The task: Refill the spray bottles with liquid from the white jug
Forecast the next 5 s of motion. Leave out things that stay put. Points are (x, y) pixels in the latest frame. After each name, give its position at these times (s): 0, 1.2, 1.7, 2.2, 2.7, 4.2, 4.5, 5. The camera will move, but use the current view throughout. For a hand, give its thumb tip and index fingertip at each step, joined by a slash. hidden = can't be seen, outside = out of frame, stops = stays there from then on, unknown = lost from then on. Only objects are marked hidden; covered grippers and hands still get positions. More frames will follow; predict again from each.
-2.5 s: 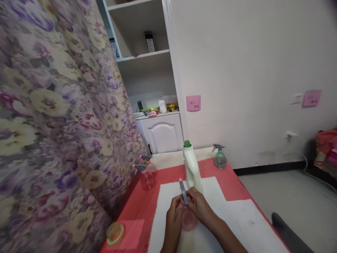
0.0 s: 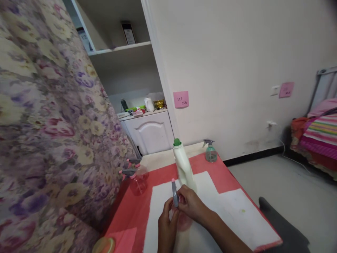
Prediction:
left hand: (179, 208)/(176, 199) (174, 206)/(174, 196) (177, 192)/(177, 198) stops

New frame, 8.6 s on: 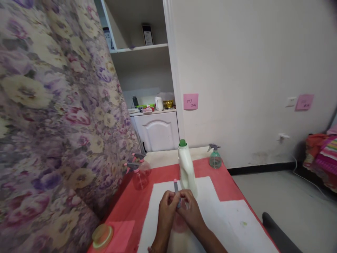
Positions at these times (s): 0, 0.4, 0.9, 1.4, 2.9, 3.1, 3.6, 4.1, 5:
pink spray bottle: (180, 221) (180, 221) (180, 218) (181, 214) (184, 215) stops
left hand: (180, 193)/(177, 200) (180, 193)/(178, 200) (173, 194)/(177, 199) (179, 204)/(178, 197) (177, 211)/(175, 203) (172, 213)/(172, 208) (173, 213)/(175, 208) (177, 217)/(177, 213) (177, 221)/(177, 217)
right hand: (176, 201)/(177, 197) (176, 202)/(176, 199) (181, 217)/(182, 197) (179, 222)/(184, 201) (186, 220)/(189, 201) (192, 216)/(190, 200) (197, 209)/(194, 199) (184, 214)/(190, 198) (182, 217)/(192, 198)

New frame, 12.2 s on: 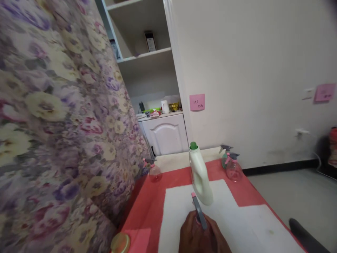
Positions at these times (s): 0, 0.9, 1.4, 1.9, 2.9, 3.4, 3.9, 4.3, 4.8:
grey and pink spray head: (199, 212) (198, 210) (196, 209) (196, 209) (196, 209) (186, 203) (172, 204) (157, 201) (177, 214)
left hand: (201, 221)/(204, 218) (203, 223)/(201, 212) (204, 220)/(200, 211) (204, 219)/(196, 211) (203, 219)/(198, 212) (196, 212)/(190, 204) (182, 211)/(177, 199) (168, 205)/(164, 196) (169, 223)/(176, 214)
right hand: (202, 238)/(202, 217) (204, 250)/(204, 215) unknown

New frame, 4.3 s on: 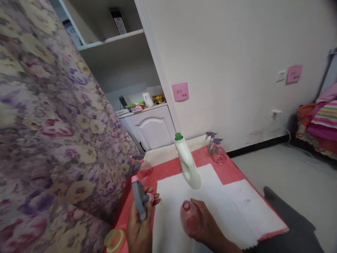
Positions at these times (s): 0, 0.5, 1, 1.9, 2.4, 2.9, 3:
pink spray bottle: (191, 220) (191, 220) (190, 211) (179, 200) stops
grey and pink spray head: (140, 197) (167, 204) (161, 204) stops
white jug with green spout: (187, 162) (187, 162) (187, 162) (187, 162) (186, 163) (195, 160) (201, 163)
left hand: (151, 200)/(148, 192) (160, 213)/(166, 204) (152, 216)/(159, 205) (151, 219)/(156, 205) unknown
right hand: (193, 228)/(192, 201) (192, 228)/(191, 202) (190, 223)/(190, 196) (192, 193)/(193, 182) (184, 168)/(187, 165) (194, 158)/(197, 159) (200, 160)/(203, 160)

